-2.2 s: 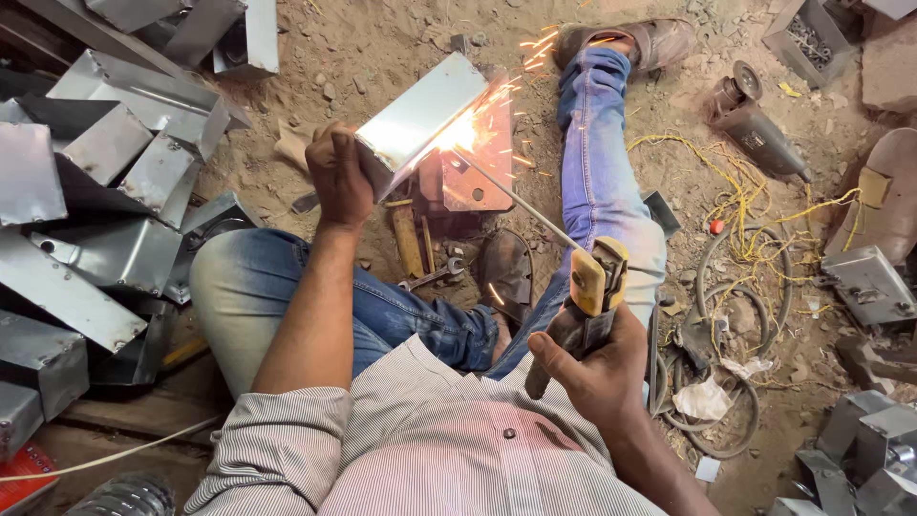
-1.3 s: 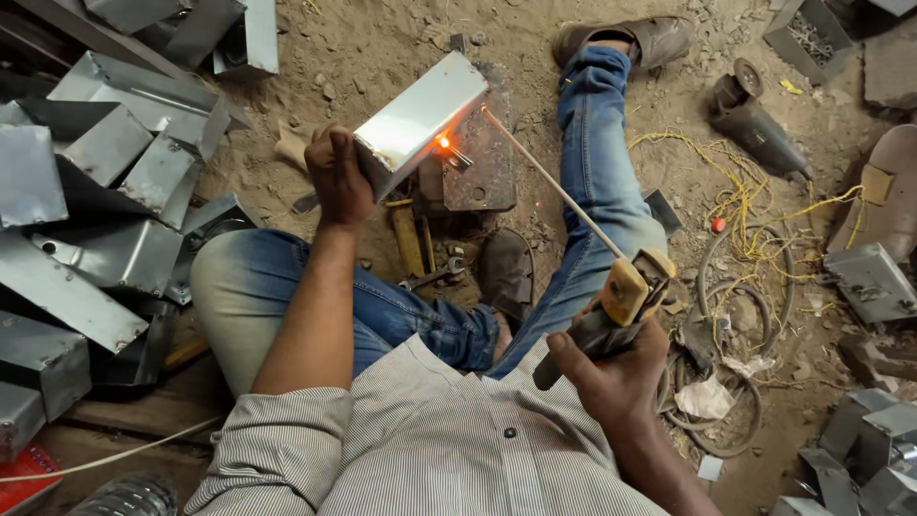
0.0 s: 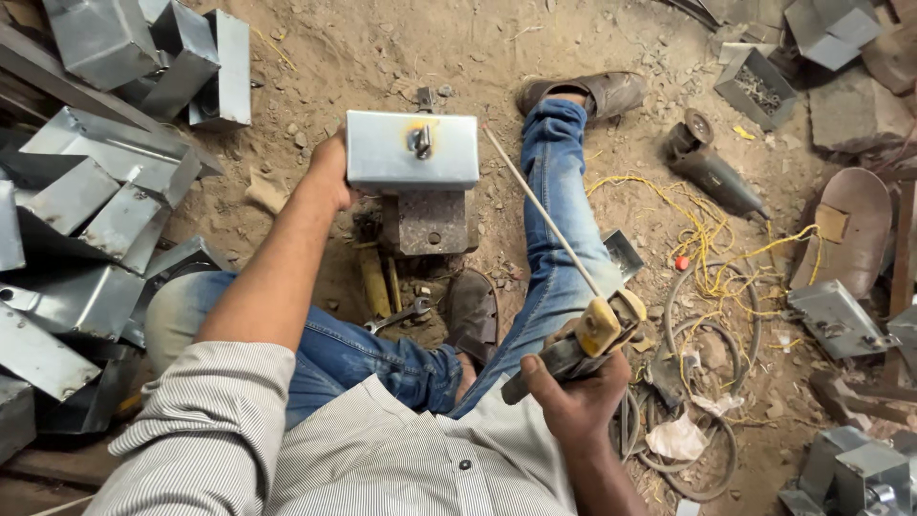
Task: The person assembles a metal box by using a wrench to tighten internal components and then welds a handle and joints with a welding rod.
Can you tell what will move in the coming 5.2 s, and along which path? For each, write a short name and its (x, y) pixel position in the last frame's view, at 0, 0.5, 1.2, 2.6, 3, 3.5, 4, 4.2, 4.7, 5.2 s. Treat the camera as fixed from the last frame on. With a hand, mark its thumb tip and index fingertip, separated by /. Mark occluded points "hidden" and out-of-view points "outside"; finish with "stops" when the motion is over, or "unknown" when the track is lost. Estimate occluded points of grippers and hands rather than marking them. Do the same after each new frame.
galvanized metal box with welded tab: (411, 151) (430, 143) stops
yellow and black electrode holder with welding rod: (595, 337) (572, 309) (523, 306) (566, 328) (742, 367) (725, 454) (673, 438) (654, 407) (643, 382) (649, 405)
left hand: (347, 125)/(372, 134) (330, 162)/(344, 170) (507, 377)/(502, 347) (506, 377)/(505, 336) (482, 342)/(480, 324) (487, 381)/(485, 359) (478, 378)/(473, 354) stops
right hand: (531, 358)/(556, 343) (517, 337)/(543, 324) (497, 328)/(523, 311) (526, 334)/(557, 322) (661, 356)/(697, 358) (689, 460)/(723, 466) (651, 458)/(665, 437) (630, 426)/(641, 406) (624, 404)/(627, 375) (632, 362)/(642, 358)

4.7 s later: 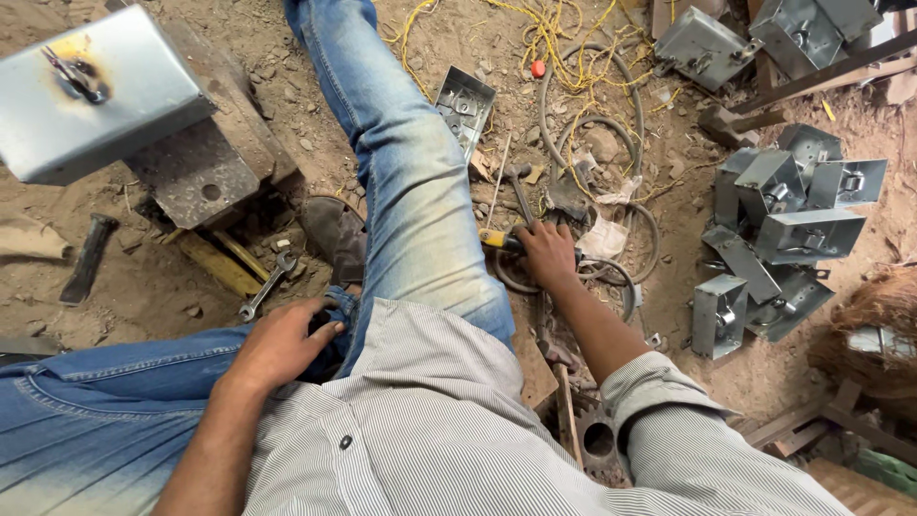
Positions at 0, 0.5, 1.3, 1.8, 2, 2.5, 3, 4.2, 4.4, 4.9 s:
galvanized metal box with welded tab: (97, 95) (97, 95) (97, 95) (97, 95) (97, 95) (97, 95) (101, 111) outside (24, 140) (35, 138)
yellow and black electrode holder with welding rod: (504, 241) (515, 261) (515, 261) (515, 261) (515, 261) (515, 261) (515, 261) (515, 261) (515, 261) hidden
ball-peen hammer with metal handle: (524, 205) (524, 205) (532, 196) (607, 143) (614, 134) (358, 194) (253, 247) (245, 260) (25, 226) outside
left hand: (341, 328)/(334, 306) (339, 324)/(334, 302) (336, 318)/(332, 302) (330, 315)/(320, 302) (280, 304)/(275, 290) outside/(8, 185) (5, 138)/(72, 124) (37, 89)/(40, 130) (4, 56)/(18, 110) (15, 46)/(48, 110)
right hand: (526, 259)/(516, 231) (523, 213)/(532, 204) (528, 212)/(542, 201) (600, 137)/(629, 122) (627, 117)/(634, 105) (481, 135)/(426, 146) (357, 180)/(322, 195) (339, 182)/(306, 191) (286, 166)/(254, 177) (220, 142)/(229, 173)

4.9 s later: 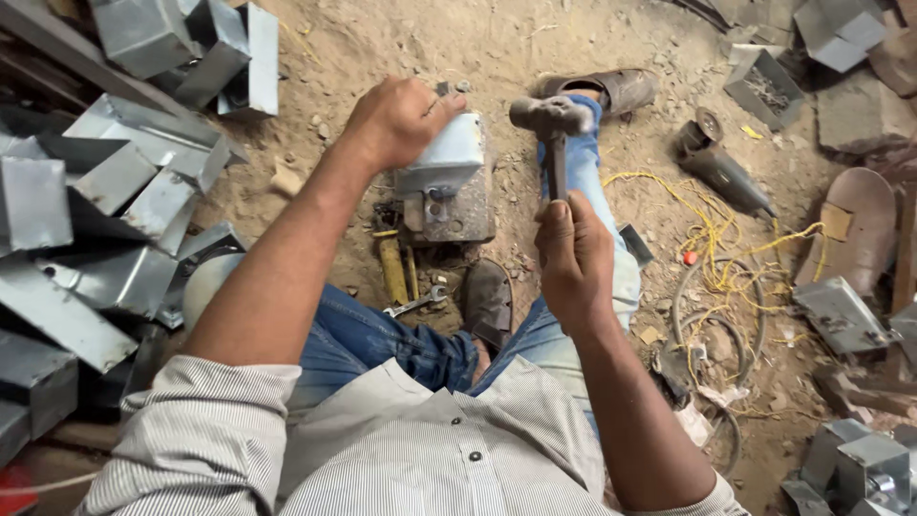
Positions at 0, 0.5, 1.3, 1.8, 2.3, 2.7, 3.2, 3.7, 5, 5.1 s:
galvanized metal box with welded tab: (441, 153) (441, 157) (444, 161) (443, 160) (446, 161) (444, 159) (469, 147) (472, 139) stops
ball-peen hammer with metal handle: (556, 179) (532, 178) (528, 169) (540, 164) (541, 147) (524, 161) (533, 170) (499, 190) (486, 141) (493, 134)
left hand: (459, 103)/(436, 137) (458, 107)/(431, 141) (416, 108)/(424, 120) (419, 111)/(433, 139) (422, 108)/(430, 142) (410, 150)/(427, 129) (472, 176)/(448, 126) (471, 176)/(433, 111) (471, 179)/(446, 121) (476, 176)/(441, 113)
right hand: (552, 211)/(535, 229) (534, 202)/(525, 218) (532, 191)/(532, 210) (539, 188)/(538, 213) (542, 170)/(538, 198) (528, 181)/(531, 201) (540, 198)/(535, 231) (504, 219)/(511, 241) (489, 159)/(504, 181) (499, 155)/(509, 179)

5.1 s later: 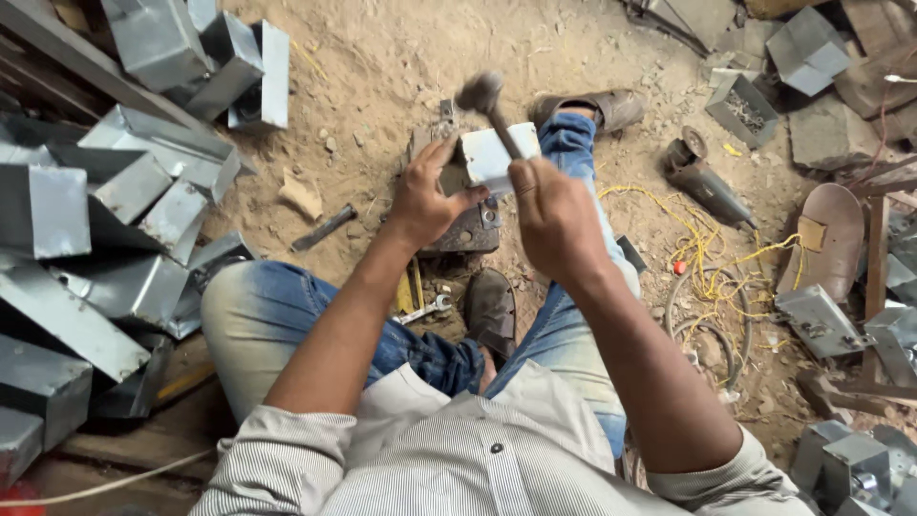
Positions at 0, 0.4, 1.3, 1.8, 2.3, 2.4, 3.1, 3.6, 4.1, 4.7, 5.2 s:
galvanized metal box with welded tab: (494, 156) (492, 164) (488, 156) (482, 154) (484, 156) (488, 156) (498, 157) (465, 196) (447, 190) stops
ball-peen hammer with metal handle: (513, 149) (580, 213) (556, 287) stops
left hand: (490, 188)/(457, 128) (490, 197)/(460, 141) (446, 183)/(445, 180) (437, 168)/(446, 165) (442, 171)/(435, 147) (445, 171)/(432, 150) (462, 167)/(452, 182) (446, 134)/(446, 148) (432, 141)/(424, 163) (424, 139)/(410, 182) (390, 202)/(394, 201)
right hand: (520, 168)/(526, 190) (580, 220)/(569, 250) (574, 258)/(554, 282) stops

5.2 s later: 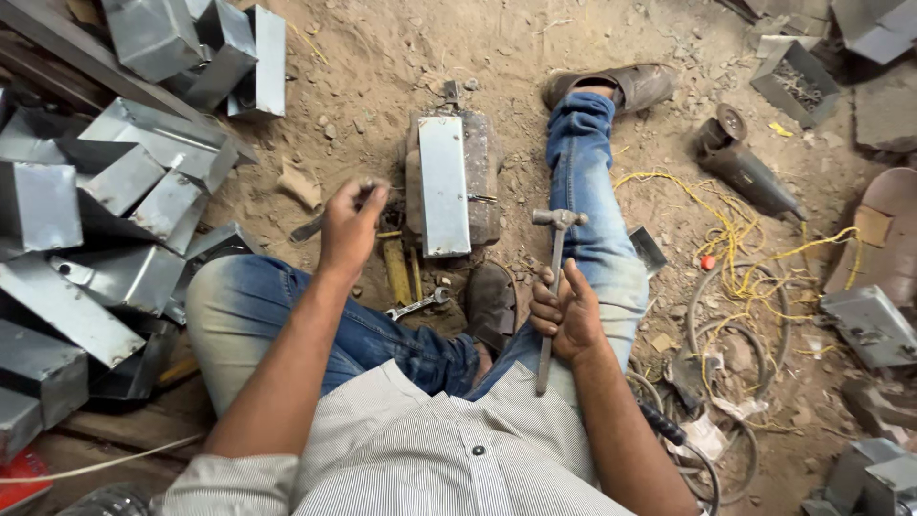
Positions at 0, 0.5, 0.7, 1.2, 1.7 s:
ball-peen hammer with metal handle: (553, 284) (563, 289) (584, 277) (502, 204) (535, 219)
left hand: (385, 194)/(390, 193) (390, 209)/(390, 201) (416, 214)/(411, 200) (421, 220)/(413, 203) (419, 220)/(416, 208)
right hand: (571, 258)/(551, 279) (579, 281)/(557, 286) (551, 286)/(571, 282) (441, 251)/(500, 225) (484, 240)/(526, 231)

